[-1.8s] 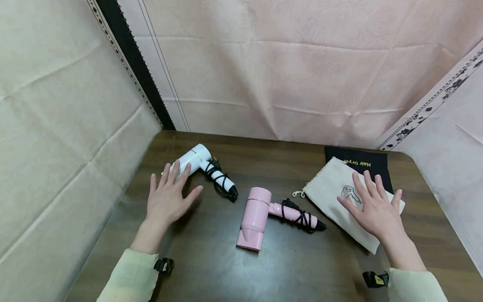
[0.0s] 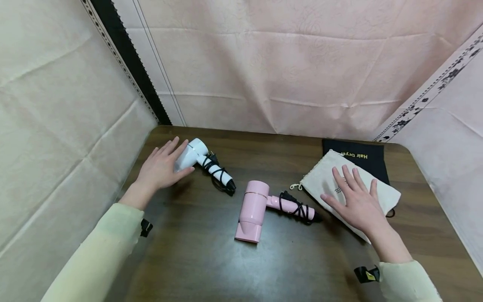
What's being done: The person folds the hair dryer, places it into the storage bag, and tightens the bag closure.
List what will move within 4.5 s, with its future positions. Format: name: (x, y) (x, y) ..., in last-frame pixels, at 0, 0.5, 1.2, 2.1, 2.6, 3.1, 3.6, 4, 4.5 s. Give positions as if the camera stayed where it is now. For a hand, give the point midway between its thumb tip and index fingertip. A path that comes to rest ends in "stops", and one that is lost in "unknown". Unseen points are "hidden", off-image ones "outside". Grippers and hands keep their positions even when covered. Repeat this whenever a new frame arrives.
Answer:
white folding hair dryer: (195, 155) (195, 155) (195, 155) (195, 161) (195, 163) (194, 163) (194, 163) (194, 163) (198, 166)
left hand: (189, 154) (189, 155) (189, 154) (189, 159) (192, 160) (186, 167) (184, 172) (188, 175) (198, 176)
right hand: (326, 182) (318, 183) (312, 183) unknown

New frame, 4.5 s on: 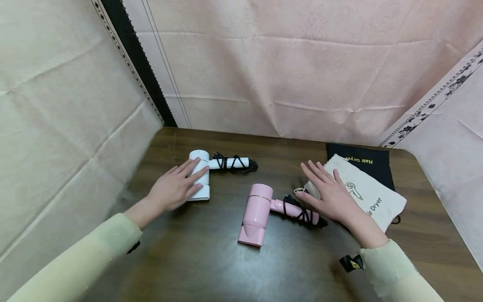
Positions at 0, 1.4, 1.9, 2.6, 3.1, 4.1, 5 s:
white folding hair dryer: (203, 168) (213, 175) (213, 176) (216, 177) (216, 178) (227, 181) (235, 185)
left hand: (203, 178) (208, 186) (213, 188) (218, 189) (219, 189) (228, 189) (235, 198)

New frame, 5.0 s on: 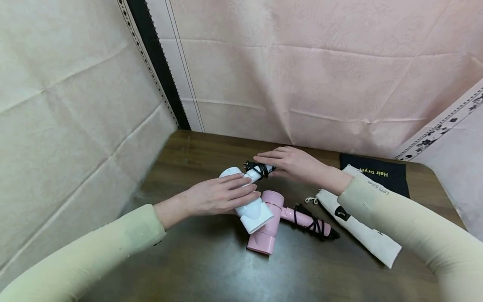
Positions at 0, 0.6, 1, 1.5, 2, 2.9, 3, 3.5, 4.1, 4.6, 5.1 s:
white folding hair dryer: (246, 190) (251, 191) (254, 190) (257, 180) (256, 178) (254, 181) (253, 182) (253, 181) (255, 183) (256, 180) (255, 179)
left hand: (246, 202) (252, 204) (255, 201) (260, 194) (259, 190) (255, 196) (255, 196) (254, 195) (258, 193) (260, 190) (259, 188)

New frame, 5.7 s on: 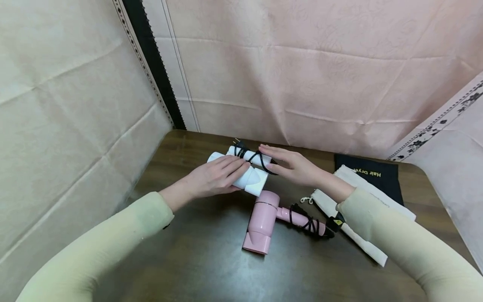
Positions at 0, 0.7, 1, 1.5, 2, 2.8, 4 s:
white folding hair dryer: (241, 168) (236, 166) (234, 169) (232, 173) stops
left hand: (243, 176) (236, 174) (234, 177) (230, 179) (226, 179) (221, 175) (224, 178)
right hand: (263, 158) (287, 169) (297, 173) (302, 179) (312, 179) (327, 183) (342, 173)

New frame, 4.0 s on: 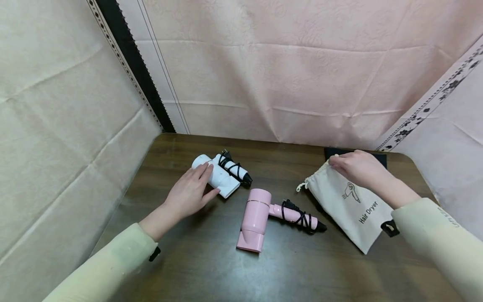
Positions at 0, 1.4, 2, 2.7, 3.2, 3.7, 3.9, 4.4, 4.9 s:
beige drawstring storage bag: (349, 200) (302, 165) (302, 169) (300, 171) (300, 173) (299, 173) (299, 174) (299, 175) (296, 182)
left hand: (214, 179) (208, 174) (217, 173) (216, 173) (205, 168) (207, 167) (209, 168) (213, 174) (215, 175)
right hand: (331, 167) (307, 137) (302, 143) (302, 146) (302, 149) (301, 149) (300, 150) (300, 149) (294, 160)

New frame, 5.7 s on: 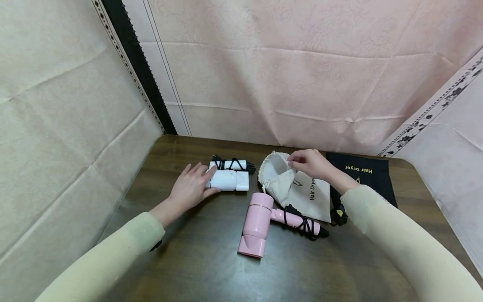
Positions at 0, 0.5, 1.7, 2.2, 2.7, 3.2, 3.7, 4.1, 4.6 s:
white folding hair dryer: (228, 175) (226, 178) (227, 173) (238, 170) (248, 179) (246, 170) (250, 166) (255, 172) (259, 175)
beige drawstring storage bag: (298, 185) (294, 171) (293, 179) (295, 179) (297, 179) (297, 181) (298, 182) (299, 185) (297, 181)
left hand: (217, 179) (216, 187) (219, 186) (227, 185) (235, 192) (236, 181) (240, 176) (244, 182) (250, 185)
right hand: (288, 163) (290, 145) (289, 154) (284, 154) (282, 152) (279, 158) (276, 160) (277, 157) (271, 154)

